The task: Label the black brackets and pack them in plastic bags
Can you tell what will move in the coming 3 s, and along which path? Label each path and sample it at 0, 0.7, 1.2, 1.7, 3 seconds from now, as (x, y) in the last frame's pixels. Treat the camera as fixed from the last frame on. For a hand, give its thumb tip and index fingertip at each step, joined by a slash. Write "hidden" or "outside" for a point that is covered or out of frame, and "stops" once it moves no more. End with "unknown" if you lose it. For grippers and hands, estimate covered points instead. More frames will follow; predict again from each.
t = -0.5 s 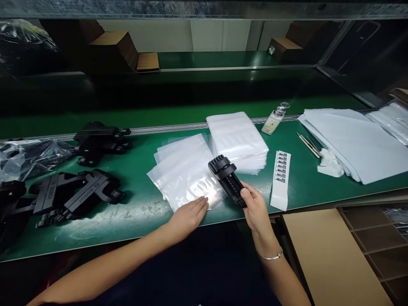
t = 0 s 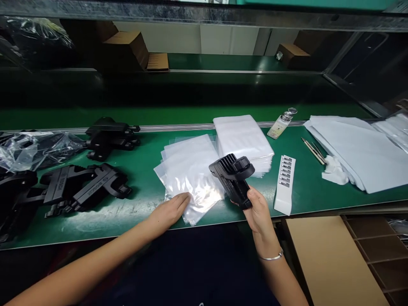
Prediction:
black plastic bracket: (233, 178) (259, 197) (258, 208) (257, 219) hidden
clear plastic bag: (194, 185) (195, 187) (198, 184) (198, 186) (222, 226)
left hand: (180, 206)/(195, 199) (182, 203)/(190, 198) (190, 199)/(189, 203) (195, 203)/(193, 206) (220, 223)/(239, 215)
right hand: (248, 188)/(237, 181) (255, 204)/(238, 194) unknown

